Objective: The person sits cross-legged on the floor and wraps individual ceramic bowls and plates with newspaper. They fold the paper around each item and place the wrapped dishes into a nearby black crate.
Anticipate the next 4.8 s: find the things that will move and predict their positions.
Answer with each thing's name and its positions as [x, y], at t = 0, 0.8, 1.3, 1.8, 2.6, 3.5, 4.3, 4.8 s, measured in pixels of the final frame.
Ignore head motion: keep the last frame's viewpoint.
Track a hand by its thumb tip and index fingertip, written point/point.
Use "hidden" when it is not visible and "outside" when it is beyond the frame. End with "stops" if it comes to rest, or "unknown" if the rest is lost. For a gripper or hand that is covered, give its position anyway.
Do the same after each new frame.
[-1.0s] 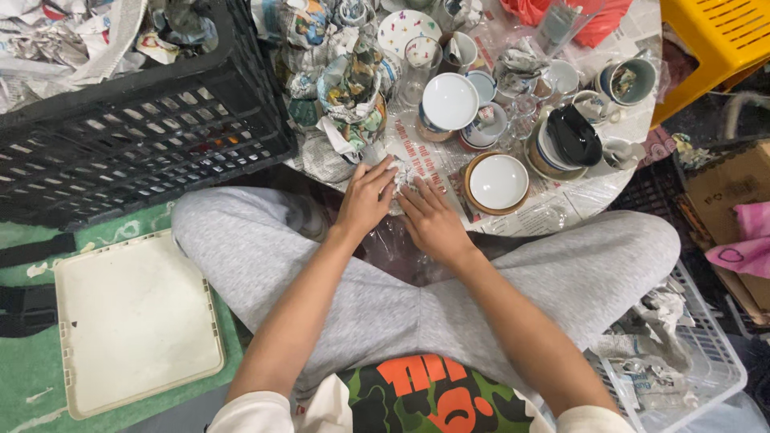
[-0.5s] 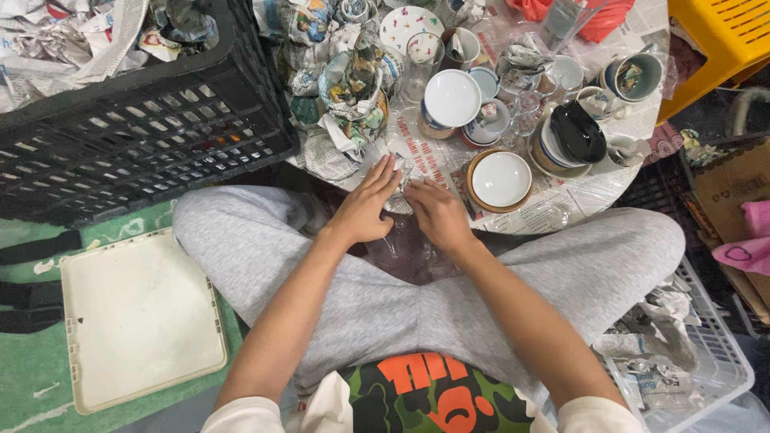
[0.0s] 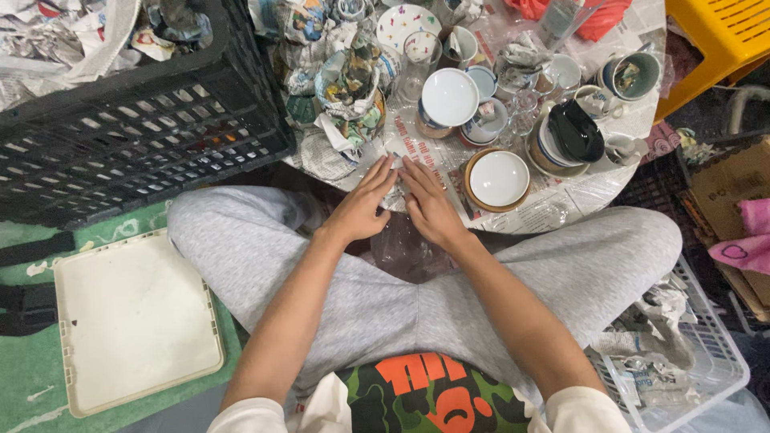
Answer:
small newspaper-wrapped dish: [397, 184] [398, 177] [394, 181] [408, 183] [398, 178] [389, 164] stops
left hand: [387, 212]/[395, 170] [390, 169]/[387, 166] [375, 156]/[385, 175] [380, 167]/[400, 176] [368, 157]/[380, 161] [373, 164]/[366, 160] [399, 190]/[376, 156] [399, 189]/[386, 168]
right hand: [410, 199]/[401, 169] [414, 177]/[410, 186] [408, 173]/[411, 169] [432, 157]/[429, 184] [413, 156]/[411, 155] [413, 149]/[408, 147] [419, 159]/[417, 156] [415, 163]/[418, 151]

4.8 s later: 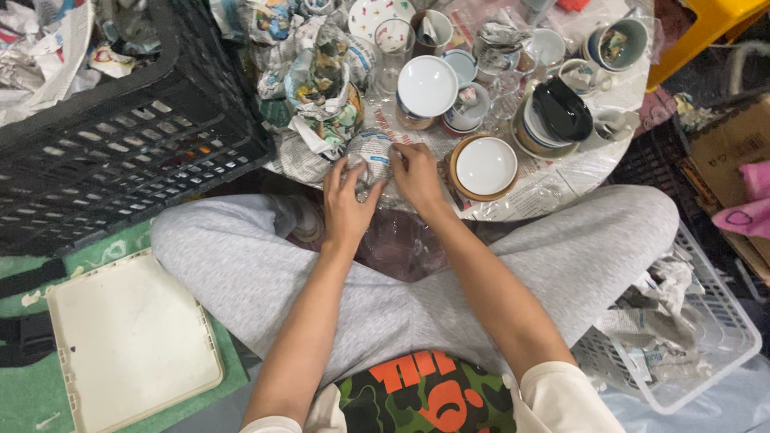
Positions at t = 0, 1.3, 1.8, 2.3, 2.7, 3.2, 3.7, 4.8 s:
small newspaper-wrapped dish: [371, 156] [385, 164] stops
small white ceramic bowl: [427, 85] [474, 192] [568, 317] [555, 320] [544, 317] [534, 316] [538, 315] [533, 295]
crumpled newspaper sheet: [665, 355] [665, 355] [665, 355] [664, 327] [748, 368] [695, 335] [684, 285] outside
left hand: [378, 185]/[361, 165] [425, 208]/[448, 187] [576, 303]/[577, 301] [568, 305]/[566, 303] [555, 303]/[551, 305] [544, 300]/[541, 300] [546, 297]/[542, 300] [537, 277]/[542, 275]
right hand: [393, 157]/[396, 143] [508, 210]/[503, 230] [645, 343]/[633, 338] [686, 333]/[679, 340] [738, 384]/[756, 391] [669, 328]/[679, 338] [680, 283]/[694, 280] [768, 308]/outside

